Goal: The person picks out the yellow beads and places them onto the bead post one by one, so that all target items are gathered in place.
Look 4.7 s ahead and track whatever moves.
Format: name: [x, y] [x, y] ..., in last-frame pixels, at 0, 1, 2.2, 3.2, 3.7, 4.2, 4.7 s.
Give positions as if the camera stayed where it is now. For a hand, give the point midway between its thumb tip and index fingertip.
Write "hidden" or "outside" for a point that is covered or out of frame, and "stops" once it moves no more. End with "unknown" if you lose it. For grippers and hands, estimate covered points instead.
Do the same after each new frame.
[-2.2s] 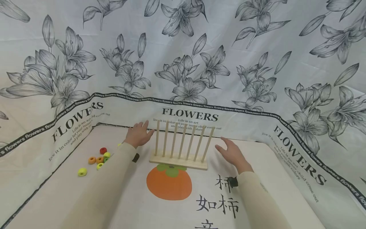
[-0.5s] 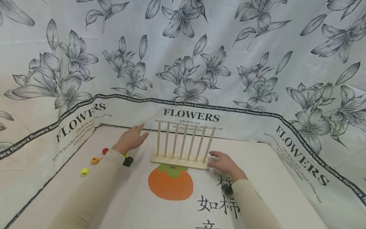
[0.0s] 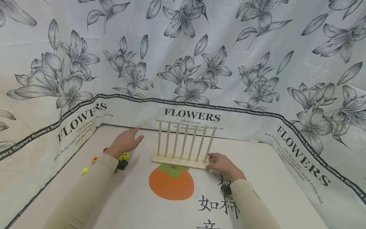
yellow bead: [126, 156] [126, 156] [128, 156] [138, 151] [144, 149] [155, 144] [162, 138]
left hand: [147, 132] [137, 149] [133, 157] [144, 151] [149, 151] [160, 145] [168, 139]

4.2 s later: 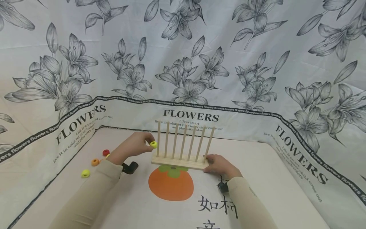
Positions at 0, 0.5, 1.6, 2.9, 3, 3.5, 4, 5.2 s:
yellow bead: [154, 144] [161, 138] [182, 129] [206, 121] [207, 121] [210, 123] [213, 124] [214, 128]
left hand: [159, 146] [166, 139] [188, 130] [213, 123] [214, 123] [216, 124] [220, 124] [220, 128]

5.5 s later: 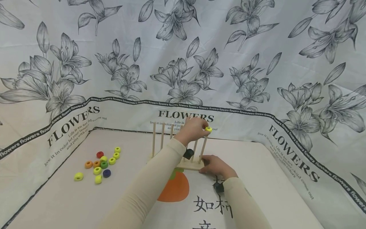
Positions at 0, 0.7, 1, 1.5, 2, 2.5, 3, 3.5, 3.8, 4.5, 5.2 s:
yellow bead: [209, 129] [199, 161] stops
left hand: [215, 129] [212, 127] [208, 126] [190, 123] [166, 129] [153, 138] [140, 143] [131, 147] [128, 151] [122, 158] [120, 160]

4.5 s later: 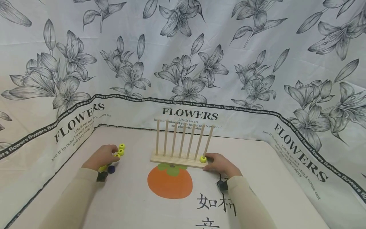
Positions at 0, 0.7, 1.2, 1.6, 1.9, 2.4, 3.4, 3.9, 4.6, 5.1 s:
yellow bead: [117, 155] [117, 156] [121, 151] [126, 146] [130, 142] [137, 135] [155, 124] [168, 119] [185, 118] [199, 119]
left hand: [126, 156] [124, 157] [128, 153] [135, 145] [138, 142] [145, 135] [162, 124] [176, 121] [193, 119] [206, 120]

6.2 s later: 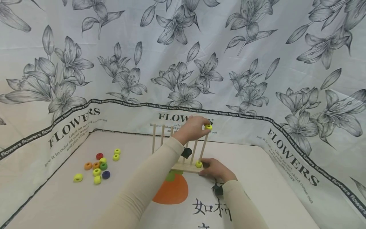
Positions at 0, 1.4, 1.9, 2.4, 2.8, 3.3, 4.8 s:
yellow bead: [209, 127] [209, 131] [199, 161] stops
left hand: [216, 128] [216, 132] [213, 132] [206, 131] [197, 128] [177, 125] [135, 142]

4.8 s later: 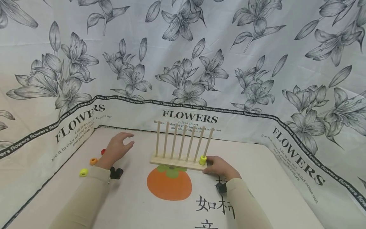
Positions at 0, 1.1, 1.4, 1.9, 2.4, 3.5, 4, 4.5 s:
yellow bead: hidden hidden hidden [122, 151] [122, 152] [132, 143] [137, 136] [143, 132]
left hand: [140, 139] [131, 149] [129, 151] [127, 153] [127, 153] [140, 143] [144, 137] [149, 132]

